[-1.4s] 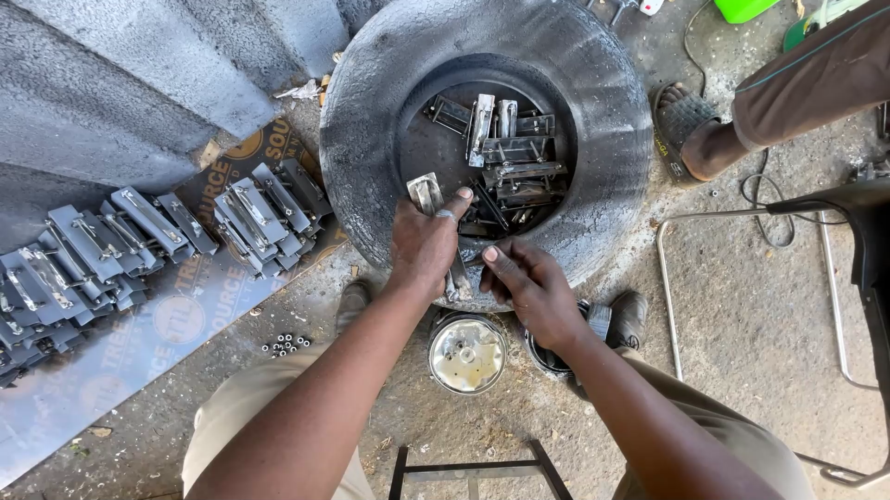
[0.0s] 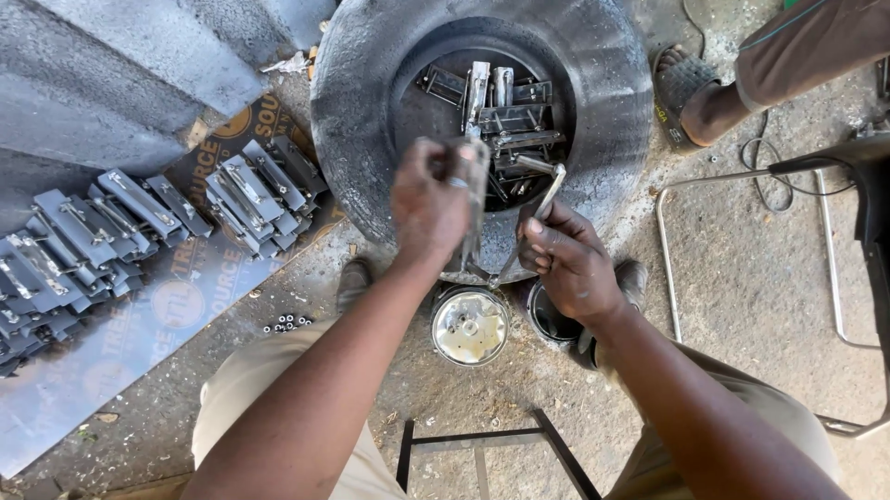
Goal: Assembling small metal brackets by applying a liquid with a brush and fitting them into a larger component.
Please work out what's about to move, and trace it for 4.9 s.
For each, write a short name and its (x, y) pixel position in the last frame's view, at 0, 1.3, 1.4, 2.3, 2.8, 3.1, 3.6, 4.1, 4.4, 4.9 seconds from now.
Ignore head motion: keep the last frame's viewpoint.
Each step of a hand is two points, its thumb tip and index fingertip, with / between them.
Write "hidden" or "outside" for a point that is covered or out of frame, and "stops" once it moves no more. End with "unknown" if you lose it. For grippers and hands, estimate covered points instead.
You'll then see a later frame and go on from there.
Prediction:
metal angle bracket with holes: (473, 201) (455, 143) (457, 145) (457, 196) (464, 196) (469, 203) (445, 203) (478, 199) (476, 194) (501, 197)
bent metal rod: (540, 208) (515, 245) stops
bent metal rod: hidden hidden hidden hidden (474, 223) (481, 213) (543, 238) (542, 247) stops
left hand: (477, 157)/(462, 164) (469, 135)/(449, 141) (471, 132)/(452, 142) (457, 151)/(458, 154) (466, 179)/(470, 189) (463, 182)/(467, 189) (439, 159)/(446, 166) (444, 163)/(455, 160) (470, 159)/(474, 155) (469, 146)/(478, 176)
right hand: (528, 221)/(527, 228) (510, 244)/(524, 250) (513, 258)/(523, 271) (449, 207)/(470, 205) (458, 229)/(475, 214) (466, 236)/(465, 234) (536, 239)/(540, 235) (528, 217)/(510, 216) (552, 223)/(537, 185) (521, 225)/(523, 232)

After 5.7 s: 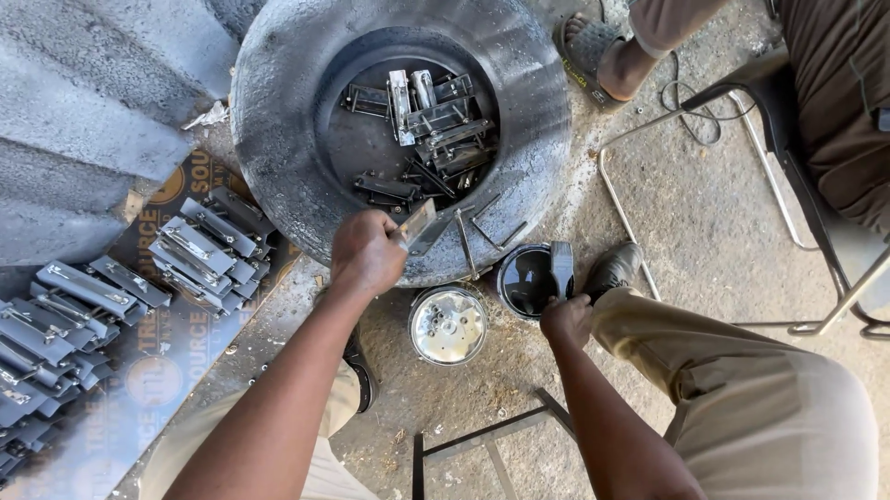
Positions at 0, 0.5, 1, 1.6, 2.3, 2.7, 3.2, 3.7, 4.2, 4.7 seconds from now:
metal angle bracket with holes: (416, 224) (412, 239) (405, 252) (405, 251) (398, 252) (388, 251) (398, 252) (400, 273) stops
paintbrush: (562, 271) (557, 274) (539, 287) (533, 285) (541, 244) (439, 232) (472, 223) (446, 264) (454, 256) (440, 293)
left hand: (406, 242)/(403, 249) (392, 253)/(394, 261) (383, 264)/(384, 271) (383, 265)/(387, 273) (369, 267)/(369, 263) (363, 269)/(366, 266) (362, 271)/(368, 269) (368, 290)/(368, 306) stops
right hand: (550, 299)/(578, 303) (566, 287)/(573, 285) (546, 286)/(551, 283) (536, 286)/(542, 281) (570, 252)/(561, 253) (457, 223)/(457, 225) (484, 220)/(485, 223) (447, 260)/(452, 266) (466, 246)/(467, 253) (434, 294)/(442, 301)

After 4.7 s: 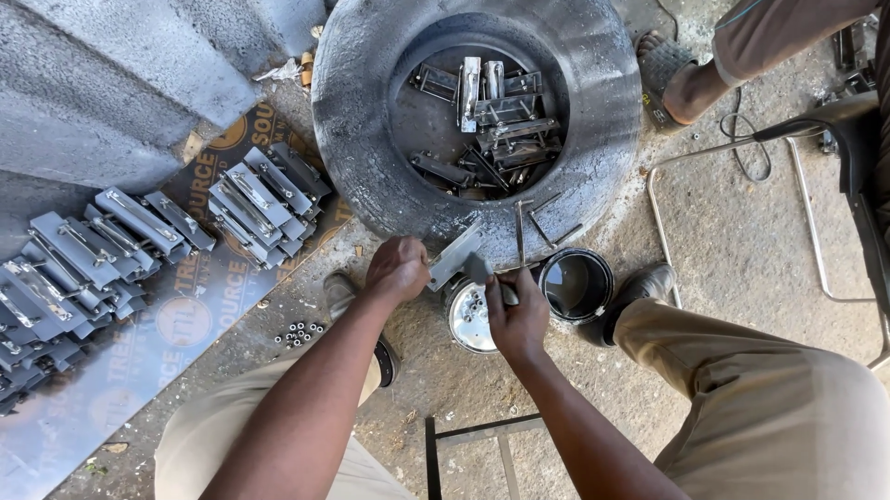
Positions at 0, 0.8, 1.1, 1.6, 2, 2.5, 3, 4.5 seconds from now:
paintbrush: (489, 279) (502, 253) (471, 273) (522, 228) (517, 236) (491, 260) (508, 255) (516, 241)
right hand: (491, 278)/(497, 286) (516, 241)/(515, 255) (486, 256)/(487, 273) (544, 215)/(545, 230) (538, 227)/(538, 239) (487, 267)/(491, 270) (513, 247)/(518, 258) (529, 237)/(532, 247)

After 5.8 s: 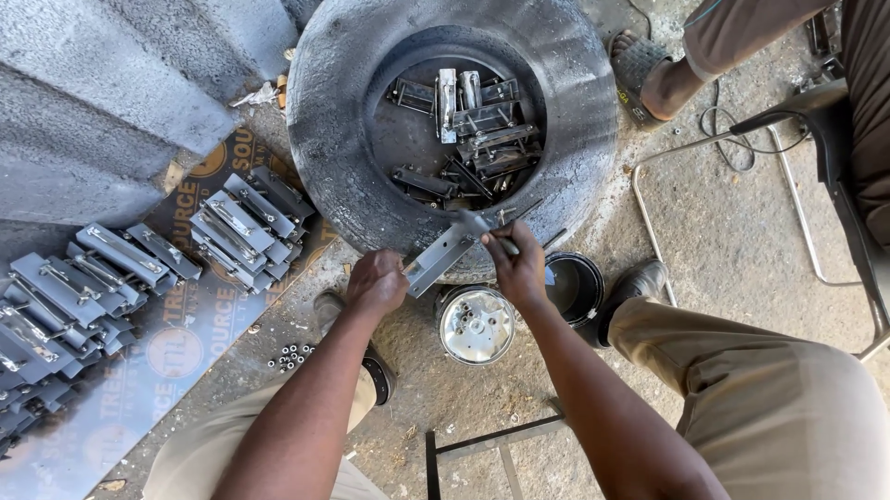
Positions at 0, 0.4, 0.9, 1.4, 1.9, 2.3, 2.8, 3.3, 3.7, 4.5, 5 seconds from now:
paintbrush: (485, 232) (454, 264) (470, 248) (480, 240) (463, 256) (454, 256) (463, 258) (595, 292) (564, 297) (578, 294) (588, 300)
left hand: (396, 285)/(401, 296) (398, 285)/(402, 293) (397, 283)/(401, 293) (397, 285)/(402, 294) (399, 281)/(400, 287) (399, 277)/(398, 283) (401, 277)/(401, 280) (399, 275)/(401, 279) (401, 276)/(402, 280) (402, 276)/(399, 280) (394, 271)/(395, 269)
right hand: (486, 237)/(494, 238) (452, 272)/(460, 271) (467, 260)/(474, 260) (493, 239)/(497, 237) (468, 255)/(472, 254) (461, 262)/(467, 265) (457, 267)/(467, 273) (615, 283)/(617, 296) (572, 289)/(575, 296) (582, 287)/(589, 296) (599, 297)/(603, 310)

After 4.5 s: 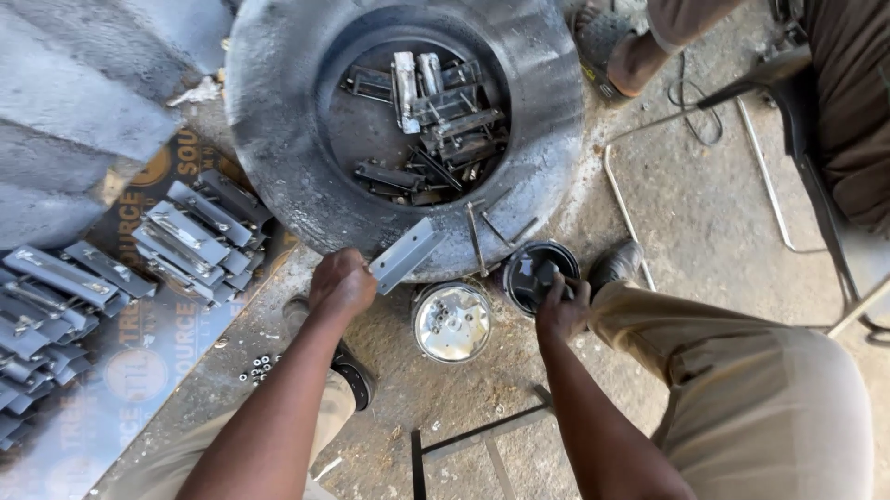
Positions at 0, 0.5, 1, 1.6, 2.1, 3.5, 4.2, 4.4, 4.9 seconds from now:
metal angle bracket with holes: (405, 254) (402, 249) (386, 228) stops
paintbrush: (553, 281) (564, 286) (474, 246) (406, 245) (427, 218) (416, 242) (441, 235) (444, 214) (431, 213)
left hand: (369, 277)/(368, 281) (363, 270)/(365, 268) (359, 262)/(368, 268) (356, 264)/(361, 269) (352, 265)/(355, 269) (344, 264)/(351, 269) stops
right hand: (558, 274)/(565, 282) (575, 282)/(579, 295) (500, 241)/(504, 253) (403, 256)/(415, 255) (439, 208)/(446, 215) (417, 246)/(431, 250) (456, 217)/(462, 232) (458, 210)/(465, 220) (440, 195)/(444, 208)

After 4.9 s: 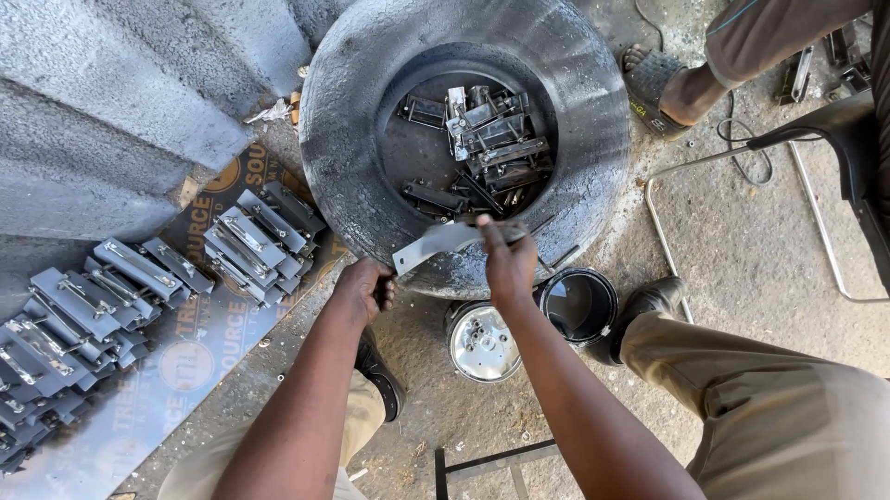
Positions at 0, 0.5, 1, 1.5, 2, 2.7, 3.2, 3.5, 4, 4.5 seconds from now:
metal angle bracket with holes: (423, 249) (429, 254) (430, 262) (452, 243) (427, 233) (437, 257) stops
paintbrush: (476, 235) (496, 219) (515, 244) (556, 250) (589, 309) (589, 309) (472, 256) (475, 264) (475, 277) (503, 268)
left hand: (389, 272)/(392, 277) (390, 273)/(391, 277) (416, 277)/(412, 284) (431, 260)/(435, 249) (423, 246)/(416, 247) (407, 257)/(407, 257) (409, 260)/(412, 264) (408, 262)/(410, 264) (407, 261)/(408, 264) (400, 260)/(401, 261)
right hand: (486, 218)/(488, 231) (507, 198)/(513, 214) (537, 235)/(539, 249) (586, 241)/(583, 256) (596, 303)/(602, 311) (595, 303)/(601, 312) (492, 245)/(495, 258) (496, 254)/(497, 269) (467, 274)/(475, 279) (504, 268)/(506, 273)

